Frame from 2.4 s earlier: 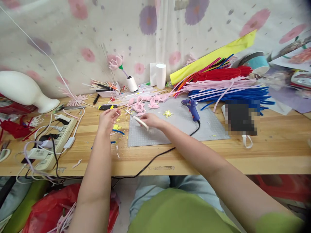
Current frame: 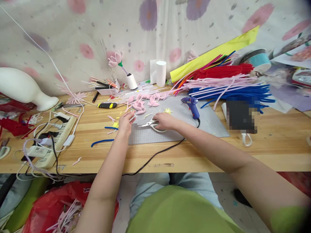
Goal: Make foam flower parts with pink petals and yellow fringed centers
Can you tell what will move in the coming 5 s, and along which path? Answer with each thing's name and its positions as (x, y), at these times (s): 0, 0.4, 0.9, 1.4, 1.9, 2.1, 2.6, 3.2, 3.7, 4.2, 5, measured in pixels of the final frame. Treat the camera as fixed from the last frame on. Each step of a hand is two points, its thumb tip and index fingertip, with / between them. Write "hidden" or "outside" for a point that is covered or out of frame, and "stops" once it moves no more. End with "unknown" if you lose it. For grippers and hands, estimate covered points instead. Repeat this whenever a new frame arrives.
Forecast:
white-handled scissors: (152, 124) (156, 125) (156, 125) (156, 125) (154, 126) (153, 126) (151, 119) (139, 120) (136, 120) (140, 127) (151, 123)
thin white stick: (133, 115) (151, 111) (156, 113) (153, 113) (134, 106) (129, 107) (129, 108) (127, 109) (126, 109) (120, 113) hidden
left hand: (136, 111)/(133, 112) (152, 110)/(150, 110) (157, 111)/(156, 111) (158, 112)/(154, 111) (135, 107)/(131, 107) (128, 108)/(125, 109) (127, 113)/(126, 114) (126, 115)/(124, 116) (123, 117)/(122, 118) (119, 114)/(115, 117) (149, 106)/(144, 108)
right hand: (156, 126)/(155, 124) (154, 116)/(155, 110) (156, 115)/(160, 108) (158, 116)/(160, 108) (159, 128)/(155, 124) (160, 127)/(156, 124) (147, 124)/(153, 118) (133, 124)/(143, 127) (130, 124)/(143, 127) (144, 129)/(145, 124) (166, 114)/(168, 104)

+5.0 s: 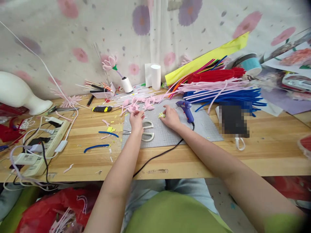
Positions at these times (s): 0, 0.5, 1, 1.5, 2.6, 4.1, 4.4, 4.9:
white-handled scissors: (144, 131) (144, 131) (144, 131) (144, 131) (144, 131) (125, 134) (117, 134) (116, 133)
thin white stick: hidden hidden hidden hidden hidden (145, 118) (149, 118) (155, 118)
left hand: (144, 110)/(139, 112) (157, 113)/(153, 112) (163, 119)/(159, 117) (156, 115)/(154, 114) (160, 116)/(157, 116) (142, 125)/(143, 123) (135, 117)/(133, 115) (157, 119)/(153, 117)
right hand: (161, 117)/(163, 107) (173, 119)/(173, 118) (178, 113)/(185, 110) (176, 114)/(178, 119) (181, 111)/(183, 116) (182, 111)/(184, 112) (182, 110)/(183, 111) (180, 112)/(181, 116)

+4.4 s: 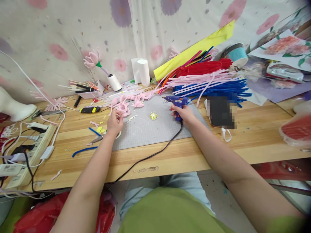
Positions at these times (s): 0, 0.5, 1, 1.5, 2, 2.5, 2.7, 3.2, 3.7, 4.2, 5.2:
blue hot glue gun: (178, 102) (174, 104) (171, 104) (165, 108) (164, 107) (164, 108) (164, 108) (166, 108) stops
thin white stick: (139, 116) (146, 116) (149, 116) hidden hidden hidden hidden hidden hidden hidden hidden
left hand: (124, 116)/(122, 115) (147, 116)/(143, 115) (150, 117)/(147, 115) stops
right hand: (170, 106)/(173, 107) (168, 108)/(171, 112) (164, 109)/(169, 113) (161, 115)/(168, 117) (159, 115)/(168, 118) (159, 116)/(168, 118) (159, 116)/(168, 118) (160, 116)/(169, 118) stops

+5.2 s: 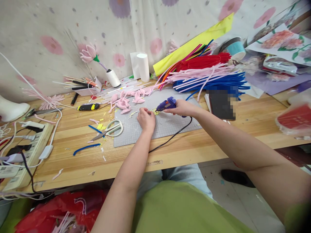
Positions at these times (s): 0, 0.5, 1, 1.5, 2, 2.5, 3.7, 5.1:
blue hot glue gun: (168, 104) (167, 104) (168, 105) (167, 105) (169, 104) (167, 104) (169, 105) (182, 101)
right hand: (164, 111)/(171, 114) (163, 111)/(171, 114) (164, 112)/(171, 115) (162, 112)/(170, 115) (164, 111)/(172, 115) (162, 111)/(169, 114) (163, 112)/(172, 116) (175, 103)/(176, 109)

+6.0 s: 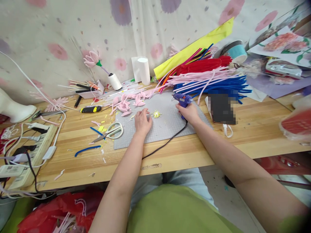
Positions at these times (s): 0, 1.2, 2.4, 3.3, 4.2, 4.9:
blue hot glue gun: (183, 100) (179, 104) (179, 104) (178, 102) (176, 102) (174, 103)
left hand: (149, 118)/(149, 110) (150, 117)/(150, 112) (146, 112)/(144, 111) (150, 117)/(149, 114) (148, 122)/(148, 114) (146, 114)/(143, 111)
right hand: (176, 105)/(177, 106) (159, 117)/(157, 109) (157, 117)/(156, 110) (172, 109)/(180, 104) (172, 108)/(175, 108) (167, 108)/(172, 110)

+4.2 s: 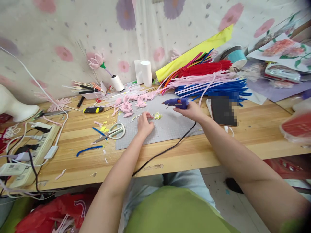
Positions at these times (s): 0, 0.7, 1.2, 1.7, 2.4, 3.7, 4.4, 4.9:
blue hot glue gun: (178, 104) (175, 104) (174, 106) (169, 107) stops
left hand: (150, 123)/(150, 115) (148, 115)/(145, 112) (152, 118)/(151, 114) (152, 118)/(151, 113) (152, 118)/(151, 113) (155, 120)/(155, 109) stops
right hand: (174, 109)/(177, 109) (169, 109)/(174, 112) (169, 114)/(176, 115) (165, 116)/(173, 116) stops

